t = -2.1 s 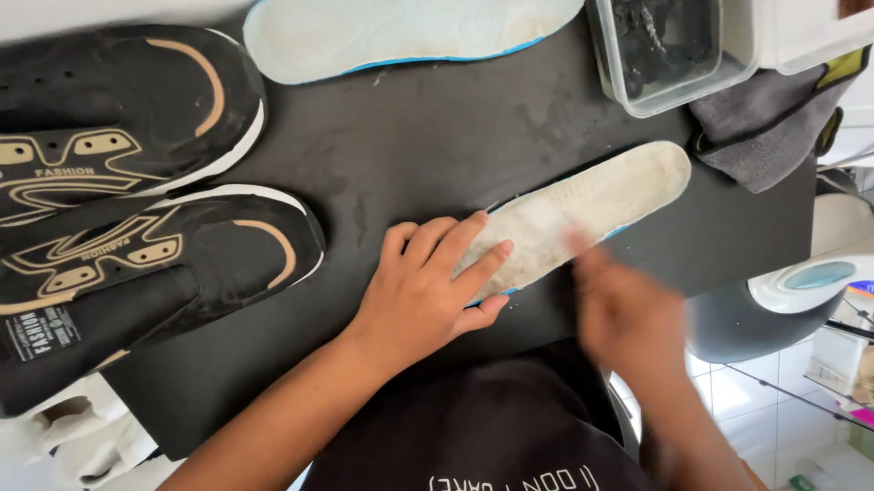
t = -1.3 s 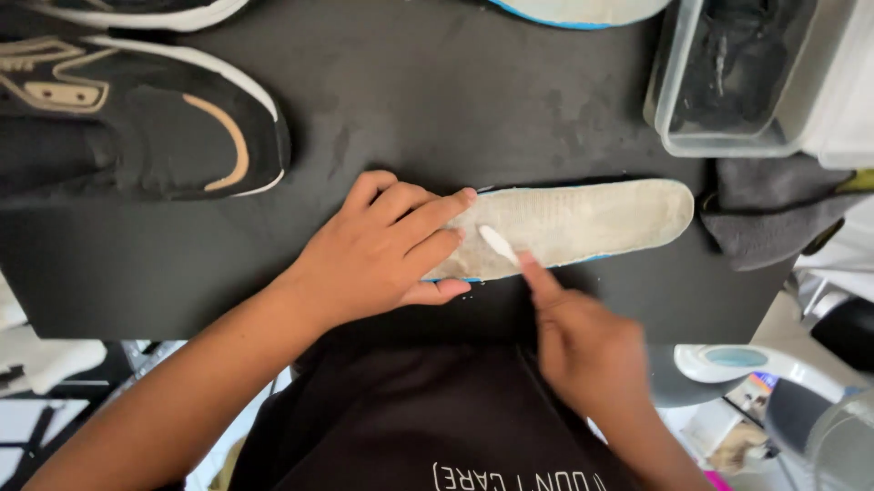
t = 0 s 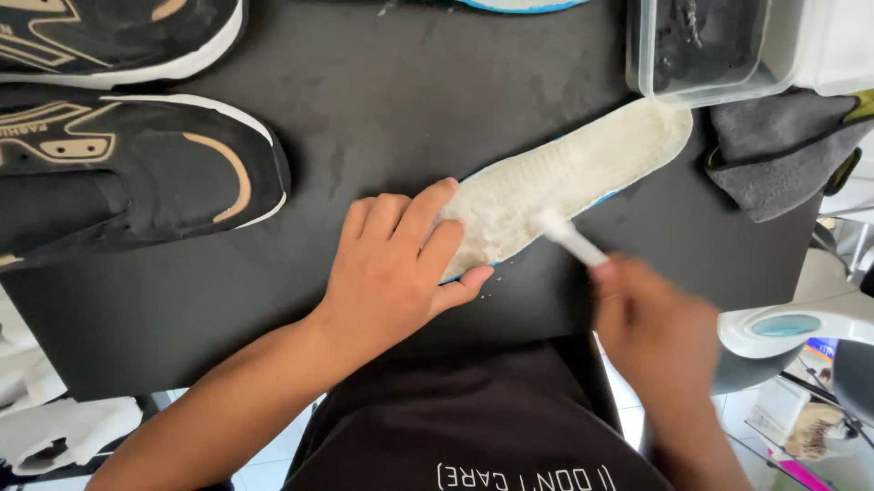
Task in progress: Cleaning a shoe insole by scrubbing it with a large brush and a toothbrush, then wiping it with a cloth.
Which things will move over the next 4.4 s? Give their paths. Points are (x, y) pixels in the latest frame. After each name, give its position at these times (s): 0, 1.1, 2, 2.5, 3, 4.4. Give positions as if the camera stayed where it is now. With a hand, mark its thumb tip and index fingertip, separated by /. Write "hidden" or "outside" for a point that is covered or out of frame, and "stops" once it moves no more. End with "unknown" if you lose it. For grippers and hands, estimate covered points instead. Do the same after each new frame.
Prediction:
soapy off-white insole with blue edge: (549, 185) (547, 191) (541, 198) (545, 193) (546, 193) (542, 208)
white and green toothbrush: (598, 261) (550, 283) (624, 244) (628, 211) (598, 221) (557, 235)
left hand: (486, 257)/(437, 239) (480, 263)/(438, 244) (475, 264)/(435, 244) (477, 267)/(436, 246) (478, 268)/(437, 243) (477, 271)/(462, 217)
right hand: (593, 287)/(586, 272) (578, 297)/(574, 287) (634, 258)/(623, 261) (652, 214)/(636, 224) (596, 220)/(608, 239) (580, 276)/(564, 226)

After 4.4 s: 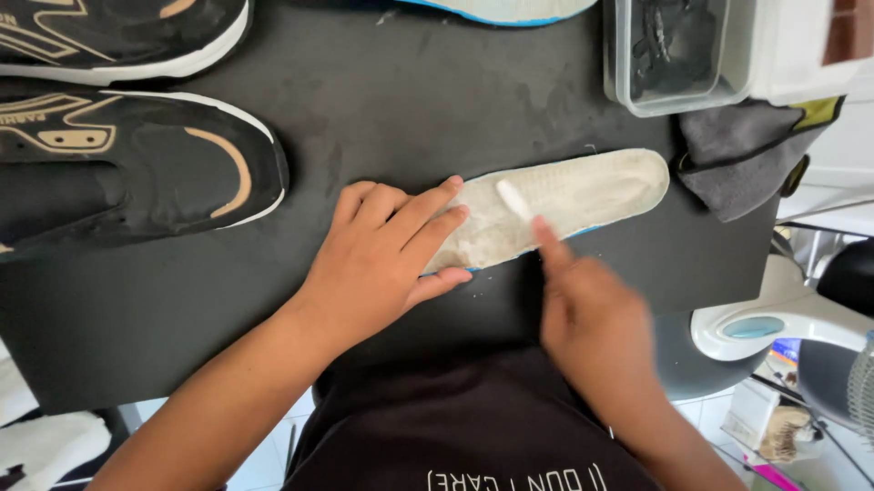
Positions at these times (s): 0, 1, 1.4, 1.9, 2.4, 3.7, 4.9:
white and green toothbrush: (544, 235) (572, 262) (566, 276) (548, 275) (588, 258) (679, 221) (576, 216)
right hand: (567, 274)/(550, 225) (592, 297)/(581, 252) (577, 310)/(568, 264) (567, 306)/(554, 268) (587, 289)/(579, 255) (679, 252)/(688, 206) (577, 256)/(568, 205)

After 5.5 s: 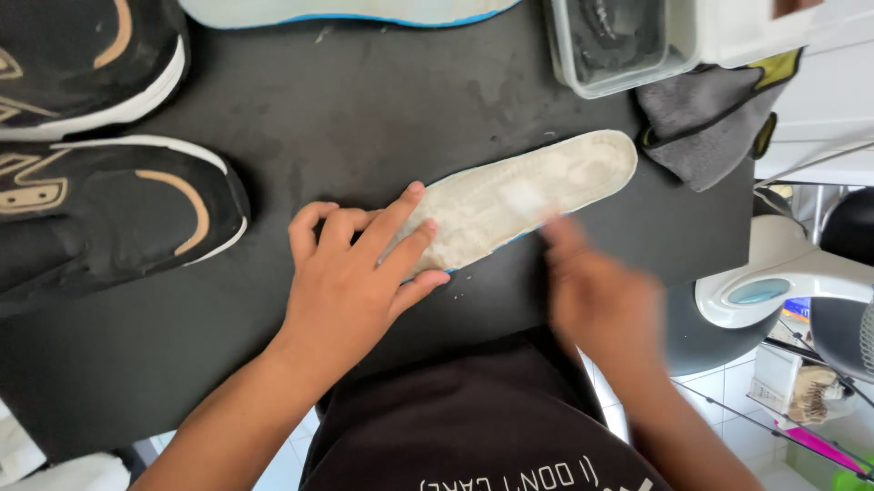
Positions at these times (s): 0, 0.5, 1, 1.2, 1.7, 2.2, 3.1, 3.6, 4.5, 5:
soapy off-white insole with blue edge: (511, 199) (512, 200) (513, 197) (510, 197) (510, 198) (506, 197) (507, 200) (504, 201) (488, 190) (485, 193)
white and green toothbrush: (554, 229) (632, 206) (581, 208) (555, 203) (505, 256) (638, 207) (569, 248) (561, 242) (496, 216) (507, 234)
left hand: (451, 266)/(426, 230) (454, 263)/(426, 231) (455, 264)/(429, 232) (453, 268)/(426, 232) (450, 269)/(424, 231) (450, 265)/(424, 231) (450, 268)/(422, 233) (450, 268)/(419, 227) (398, 272)/(378, 205) (397, 270)/(378, 208)
right hand: (568, 261)/(552, 223) (632, 237)/(634, 191) (589, 245)/(584, 195) (575, 258)/(558, 201) (547, 292)/(516, 242) (642, 253)/(637, 204) (584, 293)/(561, 250) (577, 280)/(551, 265) (502, 260)/(490, 252) (514, 278)/(507, 291)

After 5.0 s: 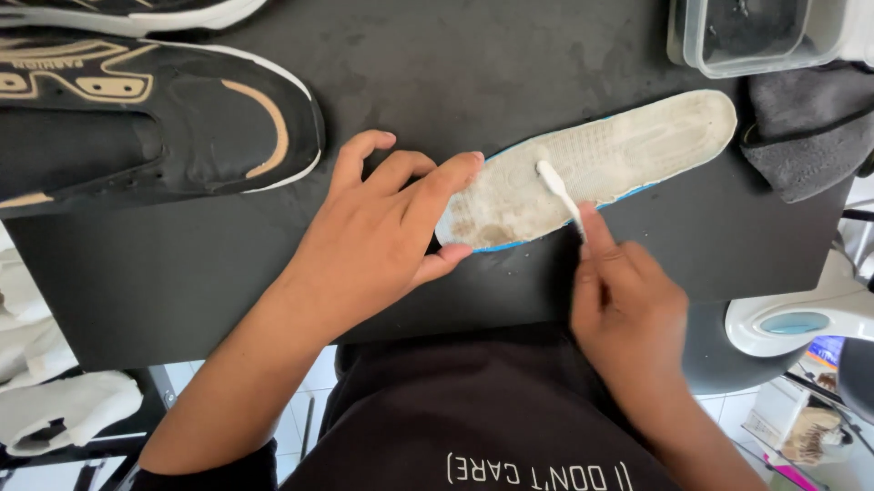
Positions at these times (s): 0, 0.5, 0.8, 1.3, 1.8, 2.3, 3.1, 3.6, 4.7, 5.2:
soapy off-white insole with blue edge: (583, 166) (580, 171) (581, 173) (583, 173) (581, 175) (585, 174) (588, 172) (591, 176) (599, 222) (506, 206)
white and green toothbrush: (578, 218) (599, 245) (577, 257) (552, 218) (535, 225) (591, 201) (597, 241) (573, 260) (697, 207) (682, 216)
left hand: (464, 236)/(470, 164) (463, 235)/(468, 165) (463, 236)/(469, 172) (462, 239)/(476, 162) (465, 242)/(475, 160) (463, 241)/(476, 165) (465, 237)/(479, 200) (471, 238)/(482, 199) (605, 187)/(627, 137) (459, 199)/(458, 168)
right hand: (577, 265)/(568, 277) (601, 281)/(590, 274) (585, 288)/(578, 269) (551, 254)/(557, 282) (558, 258)/(532, 222) (586, 231)/(592, 275) (612, 271)/(605, 229) (598, 268)/(593, 279) (693, 229)/(673, 219) (667, 240)/(662, 234)

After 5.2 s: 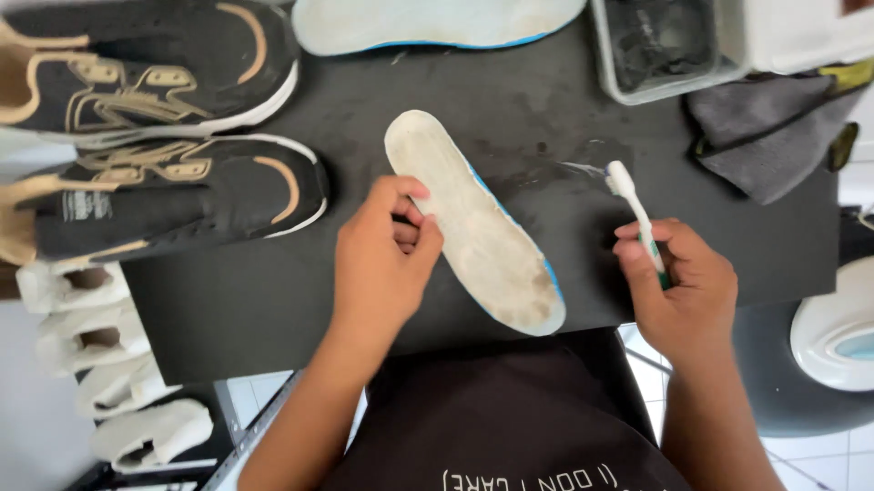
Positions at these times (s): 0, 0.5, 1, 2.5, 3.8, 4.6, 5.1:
soapy off-white insole with blue edge: (471, 228) (472, 223) (484, 229) (488, 206) stops
white and green toothbrush: (642, 224) (587, 243) (621, 177) (546, 220) (563, 196) (623, 173) (566, 217)
left hand: (431, 225)/(427, 201) (424, 232)/(419, 231) (431, 237)/(477, 187) (501, 253)/(455, 179) stops
right hand: (631, 247)/(628, 243) (573, 283)/(590, 274) (621, 210)/(635, 199) (570, 253)/(541, 199) (580, 243)/(548, 194) (639, 211)/(625, 167) (603, 246)/(571, 195)

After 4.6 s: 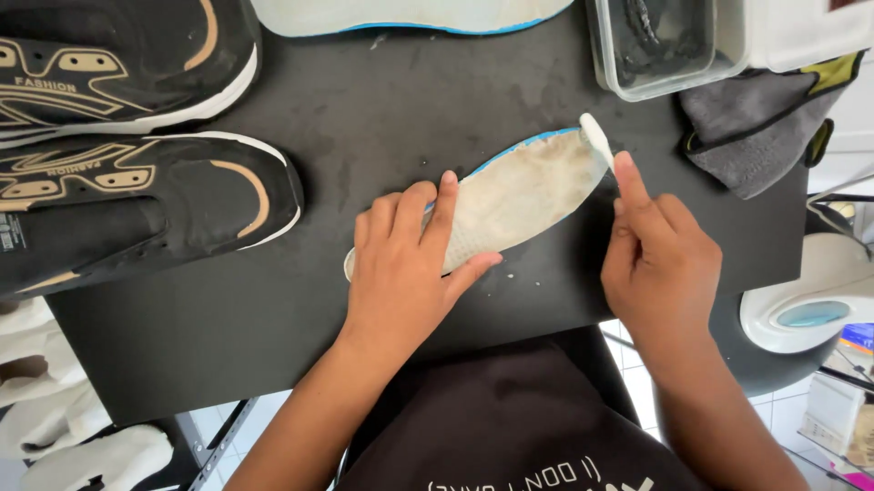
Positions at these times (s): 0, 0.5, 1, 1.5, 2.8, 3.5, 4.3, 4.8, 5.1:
white and green toothbrush: (617, 169) (557, 214) (592, 183) (579, 210) (571, 206) (594, 190) (616, 185) (602, 198) (576, 210)
right hand: (633, 207)/(621, 164) (595, 243)/(564, 192) (617, 216)/(598, 171) (618, 232)/(589, 180) (608, 238)/(583, 185) (613, 222)/(594, 176) (624, 235)/(597, 172) (626, 231)/(611, 183) (610, 250)/(573, 197)

